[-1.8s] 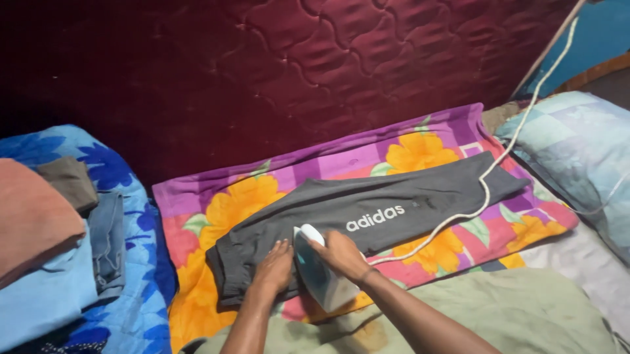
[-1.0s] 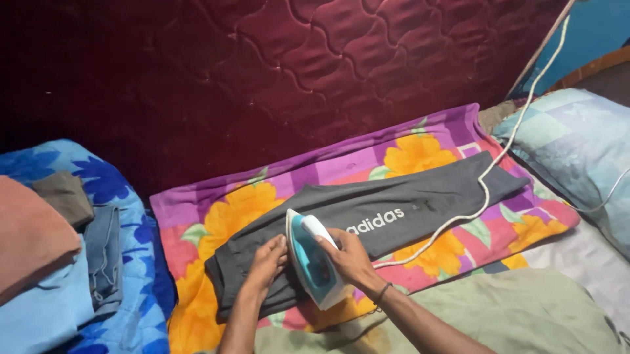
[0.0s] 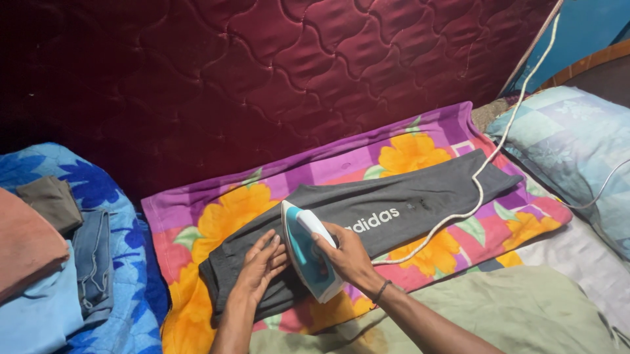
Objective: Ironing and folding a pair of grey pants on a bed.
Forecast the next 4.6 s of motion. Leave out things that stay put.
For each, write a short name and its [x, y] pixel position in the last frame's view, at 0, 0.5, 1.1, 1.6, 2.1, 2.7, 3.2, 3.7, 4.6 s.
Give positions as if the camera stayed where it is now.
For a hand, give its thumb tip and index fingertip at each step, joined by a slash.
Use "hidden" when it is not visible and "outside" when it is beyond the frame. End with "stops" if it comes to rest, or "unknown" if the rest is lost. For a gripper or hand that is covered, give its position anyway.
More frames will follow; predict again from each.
white and teal iron: [311, 252] [312, 252] [319, 255] [323, 260] [322, 264] [326, 265] [325, 254] [323, 254] [313, 220]
left hand: [276, 239]/[276, 231] [276, 238]/[274, 231] [282, 242]/[271, 230] [287, 274]/[280, 252] [289, 279]/[279, 252] [290, 275]/[283, 252] [287, 275]/[280, 249] [286, 276]/[280, 249] [290, 287]/[281, 245]
right hand: [313, 236]/[309, 227] [313, 235]/[310, 228] [317, 236]/[315, 230] [314, 234]/[322, 243] [313, 240]/[324, 248] [318, 242]/[325, 246] [315, 229]/[324, 237] [315, 232]/[327, 237] [305, 198]/[314, 195]

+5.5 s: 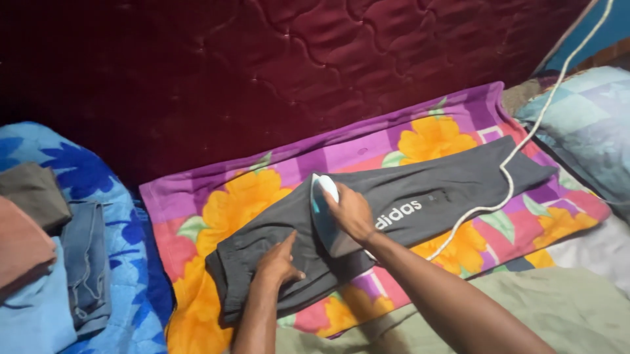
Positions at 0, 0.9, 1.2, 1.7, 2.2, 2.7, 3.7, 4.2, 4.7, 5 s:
white and teal iron: [334, 216] [334, 236] [332, 225] [333, 235] [338, 240] [344, 233] [352, 237] [383, 233] [391, 235] [379, 232]
left hand: [301, 281]/[291, 230] [303, 287]/[288, 231] [302, 277]/[280, 228] [310, 277]/[283, 218] [312, 275]/[282, 222] [313, 271]/[281, 221] [302, 246]/[282, 224] [318, 250]/[306, 225] [333, 249]/[315, 230] [318, 227]/[311, 204]
right hand: [324, 195]/[330, 193] [324, 208]/[329, 206] [322, 201]/[329, 199] [322, 211]/[328, 204] [327, 212]/[331, 208] [336, 204]/[337, 198] [342, 211]/[345, 201] [376, 220]/[373, 196] [386, 231]/[382, 198] [385, 238]/[375, 205]

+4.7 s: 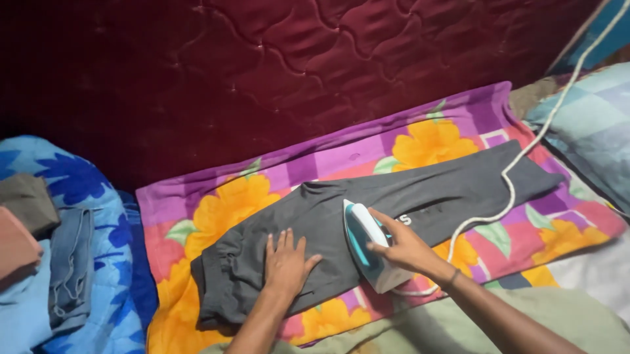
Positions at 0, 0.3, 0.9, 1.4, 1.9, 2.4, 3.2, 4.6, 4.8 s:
white and teal iron: [373, 247] [359, 243] [368, 246] [396, 234] [370, 233] [349, 244] [357, 255] [387, 239] [364, 227]
left hand: [318, 257]/[302, 237] [306, 234]/[301, 210] [300, 215]/[279, 195] [306, 225]/[300, 206] [300, 228]/[291, 206] [318, 280]/[292, 219] [322, 284]/[287, 221] stops
right hand: [366, 243]/[367, 208] [364, 251]/[358, 215] [359, 249]/[347, 213] [390, 228]/[372, 198] [366, 219]/[361, 193] [342, 251]/[340, 212] [351, 261]/[343, 222] [391, 235]/[373, 210] [367, 225]/[354, 201]

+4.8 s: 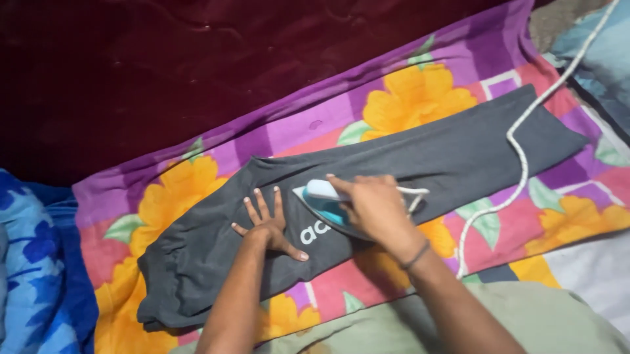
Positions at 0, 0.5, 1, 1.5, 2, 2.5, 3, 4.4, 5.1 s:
white and teal iron: [343, 209] [327, 203] [337, 201] [339, 196] [343, 200] [342, 204] [338, 210] [344, 209] [346, 220]
right hand: [346, 207]/[332, 178] [329, 207]/[319, 180] [339, 203]/[327, 175] [344, 197]/[328, 173] [350, 206]/[334, 178] [347, 208]/[334, 182] [338, 212]/[329, 185] [342, 214]/[339, 189] [342, 218]/[337, 187]

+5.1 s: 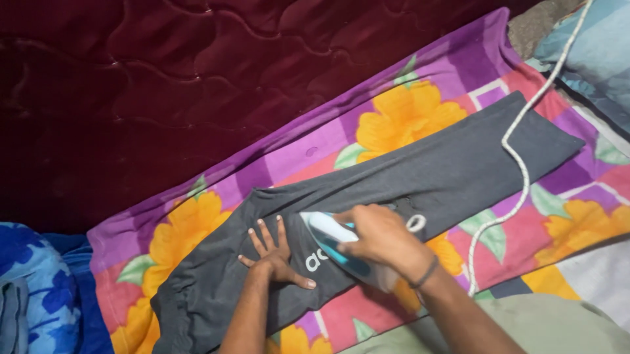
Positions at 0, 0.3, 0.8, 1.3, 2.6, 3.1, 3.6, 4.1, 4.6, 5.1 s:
white and teal iron: [346, 248] [341, 244] [335, 243] [336, 244] [360, 245] [343, 236] [338, 239] [335, 241] [337, 243] [337, 238]
right hand: [342, 246]/[334, 215] [341, 248]/[331, 218] [335, 247]/[327, 217] [338, 249]/[327, 218] [358, 242]/[343, 209] [343, 237]/[333, 207] stops

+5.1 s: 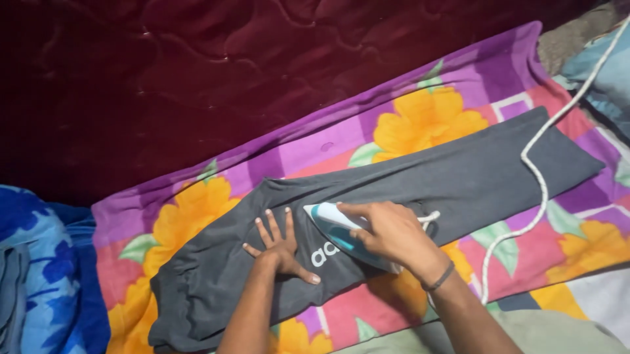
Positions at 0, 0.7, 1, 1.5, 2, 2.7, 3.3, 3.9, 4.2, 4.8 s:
white and teal iron: [352, 234] [392, 243] [365, 232] [366, 230] [364, 229] [397, 239] [368, 233] [365, 233] [382, 235] [363, 230]
right hand: [356, 236]/[343, 206] [388, 243]/[372, 210] [365, 234]/[356, 202] [369, 233]/[361, 203] [366, 231]/[356, 200] [392, 241]/[374, 209] [370, 233]/[357, 202] [372, 236]/[359, 204] [383, 237]/[366, 204] [368, 232]/[356, 202]

